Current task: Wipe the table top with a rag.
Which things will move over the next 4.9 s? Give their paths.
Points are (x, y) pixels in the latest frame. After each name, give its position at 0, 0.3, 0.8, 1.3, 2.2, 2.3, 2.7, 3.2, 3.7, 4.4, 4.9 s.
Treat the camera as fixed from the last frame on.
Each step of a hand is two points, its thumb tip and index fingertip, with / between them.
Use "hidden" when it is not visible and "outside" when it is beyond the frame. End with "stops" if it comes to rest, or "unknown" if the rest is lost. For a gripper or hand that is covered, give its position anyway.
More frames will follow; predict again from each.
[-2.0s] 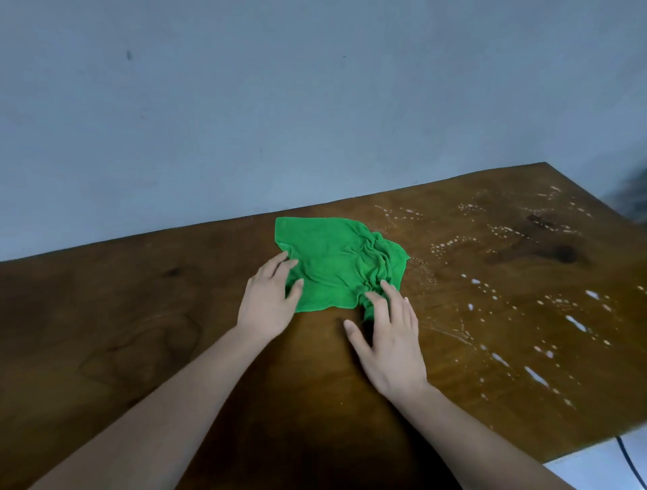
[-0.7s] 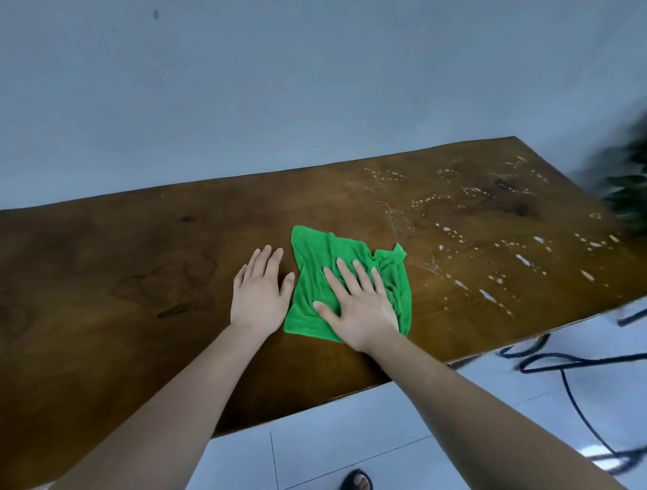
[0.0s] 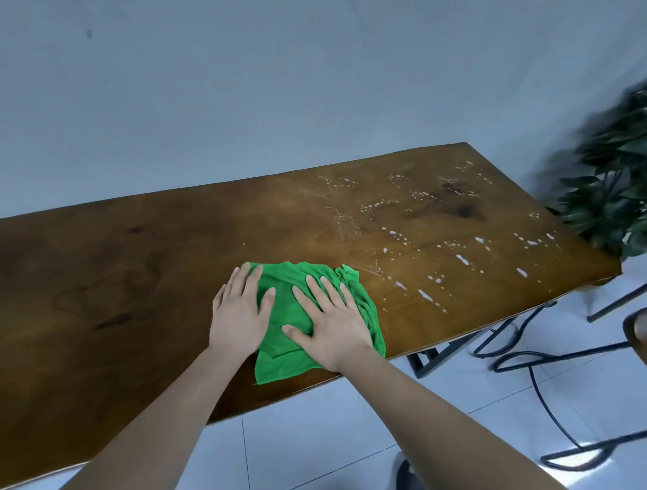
green rag: (315, 318) (385, 295) (456, 266) (381, 293) (448, 214) (454, 211) (405, 230) (330, 223) (436, 186) (292, 207) (353, 179)
left hand: (268, 288)/(258, 265) (335, 272)/(317, 253) (349, 266)/(326, 251) (339, 258)/(320, 244) (332, 261)/(305, 244) (333, 261)/(305, 243) (335, 260)/(306, 242) (335, 260)/(304, 243) (336, 259)/(304, 242) (335, 255)/(307, 238) (338, 256)/(309, 238)
right hand: (286, 323)/(297, 284) (365, 295)/(365, 262) (441, 260)/(441, 235) (348, 307)/(336, 278) (430, 210)/(427, 193) (437, 206)/(436, 191) (373, 229)/(367, 210) (313, 223)/(301, 209) (415, 181)/(418, 169) (264, 219)/(257, 203) (341, 172)/(337, 161)

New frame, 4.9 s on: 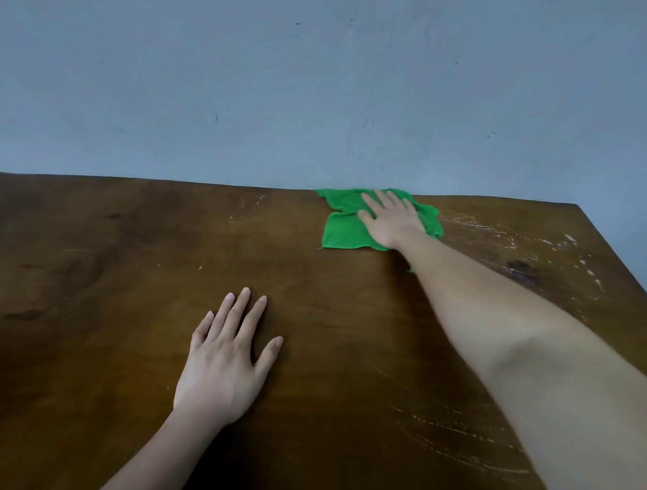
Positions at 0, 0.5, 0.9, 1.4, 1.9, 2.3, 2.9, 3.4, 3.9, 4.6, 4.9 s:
green rag: (376, 219) (447, 247) (292, 247) (250, 215) (379, 222) (472, 240) (411, 344) (351, 436) (541, 455) outside (579, 455)
left hand: (280, 332)/(266, 288) (278, 329)/(262, 287) (279, 329)/(263, 287) (279, 327)/(263, 285) (281, 330)/(264, 286) (281, 334)/(263, 289) (278, 335)/(261, 291) (275, 338)/(262, 296) (350, 374)/(326, 319) (404, 434)/(362, 375) (403, 431)/(363, 373)
right hand: (359, 207)/(365, 190) (398, 235)/(410, 216) (241, 248)/(242, 225) (233, 210)/(238, 193) (361, 208)/(366, 191) (452, 226)/(461, 209) (356, 335)/(370, 296) (310, 441)/(318, 384) (518, 435)/(512, 380) outside (509, 447)/(487, 383)

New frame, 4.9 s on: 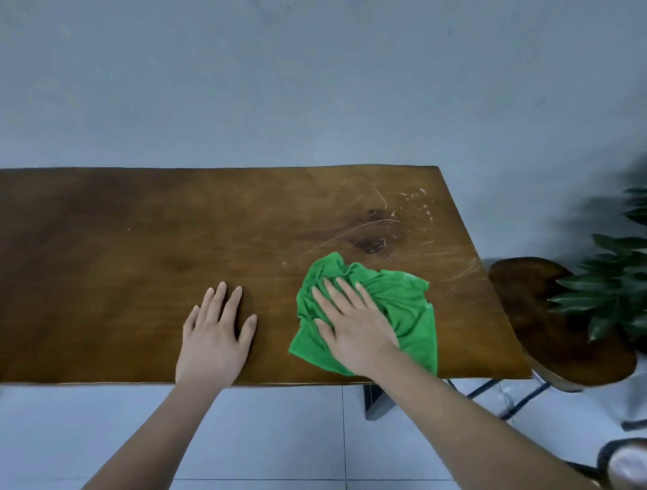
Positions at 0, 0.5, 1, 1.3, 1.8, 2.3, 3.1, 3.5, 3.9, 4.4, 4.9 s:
green rag: (366, 316) (316, 264) (437, 241) (422, 293) (281, 244) (420, 214) (316, 253) (415, 211) (434, 246) (390, 329) (431, 231)
left hand: (252, 311)/(236, 284) (249, 312)/(237, 285) (250, 311)/(236, 284) (249, 310)/(236, 284) (250, 311)/(237, 285) (251, 311)/(237, 284) (269, 295)/(254, 267) (282, 286)/(265, 260) stops
right hand: (318, 313)/(317, 281) (299, 256)/(297, 234) (439, 240)/(447, 224) (369, 293)/(372, 263) (256, 244)/(254, 226) (406, 206)/(410, 192) (295, 245)/(292, 225) (402, 199)/(406, 186) (395, 245)/(397, 222) (381, 334)/(368, 305) (423, 227)/(419, 210)

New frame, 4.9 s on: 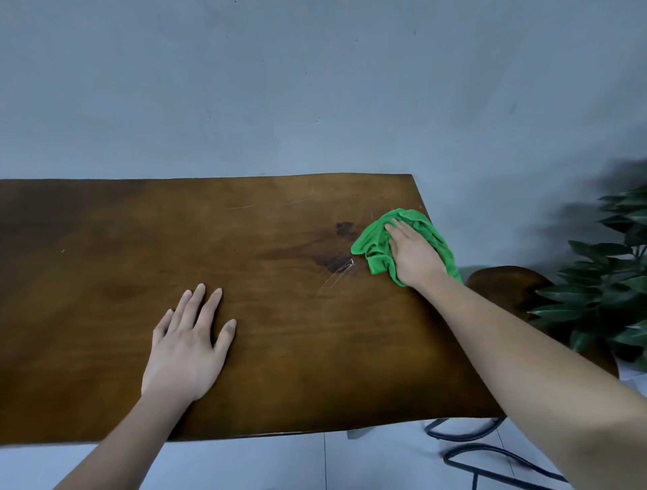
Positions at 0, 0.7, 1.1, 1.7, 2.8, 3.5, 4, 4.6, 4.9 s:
green rag: (402, 245) (317, 273) (317, 292) (333, 297) (347, 280) (307, 299) (356, 226) (416, 276) (437, 343)
right hand: (393, 241)/(390, 223) (314, 236)/(291, 225) (346, 226)/(325, 219) (346, 271)/(348, 279) (332, 219)/(333, 223) (252, 312)/(260, 274) (326, 210)/(328, 196) (414, 252)/(420, 234) (436, 313)/(441, 285)

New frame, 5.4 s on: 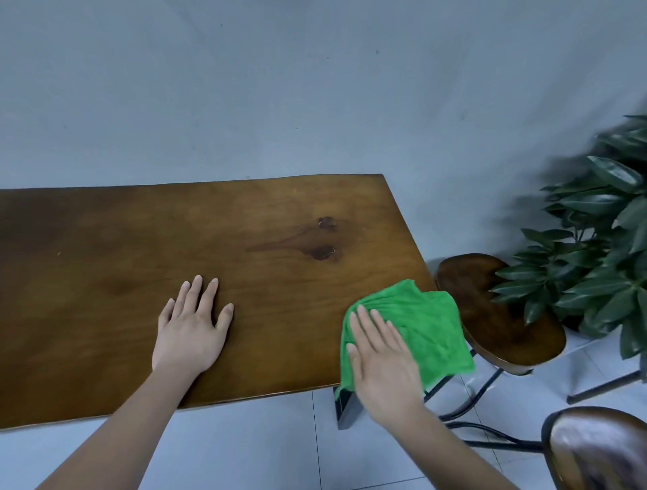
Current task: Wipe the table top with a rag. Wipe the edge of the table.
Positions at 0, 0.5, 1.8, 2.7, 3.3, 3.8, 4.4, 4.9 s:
green rag: (404, 335) (373, 335) (440, 208) (393, 187) (412, 233) (417, 244) (436, 274) (474, 359)
left hand: (228, 300)/(211, 275) (272, 308)/(268, 281) (440, 183)/(453, 174) (409, 234)/(402, 218) (397, 240)/(383, 225) (404, 259)/(391, 240) (410, 303)/(402, 278) (411, 330)/(403, 299)
right hand: (354, 342)/(357, 314) (345, 337)/(333, 331) (438, 236)/(432, 242) (396, 190)/(390, 178) (415, 242)/(408, 229) (423, 251)/(416, 242) (441, 281)/(433, 275) (480, 364)/(467, 342)

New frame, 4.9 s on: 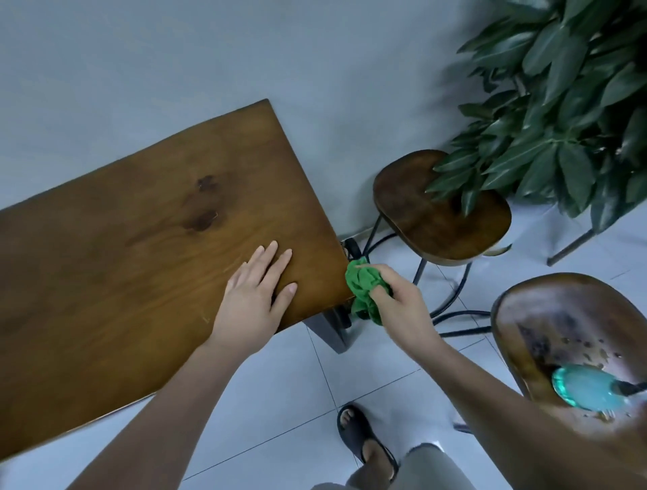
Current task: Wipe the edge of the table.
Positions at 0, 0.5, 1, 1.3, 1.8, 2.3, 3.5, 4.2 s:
green rag: (366, 288) (357, 268) (359, 301) (227, 368) (293, 336) (202, 385) (201, 376) outside
left hand: (292, 280)/(285, 248) (282, 284)/(267, 250) (260, 310)/(260, 264) (218, 334)/(235, 289) (187, 351)/(209, 309) (185, 351)/(208, 311) (5, 433)/(38, 392) outside
right hand: (375, 290)/(355, 273) (367, 274)/(352, 269) (350, 309)/(372, 288) (218, 378)/(243, 352) (289, 350)/(300, 327) (199, 391)/(197, 383) (201, 395)/(210, 370) outside

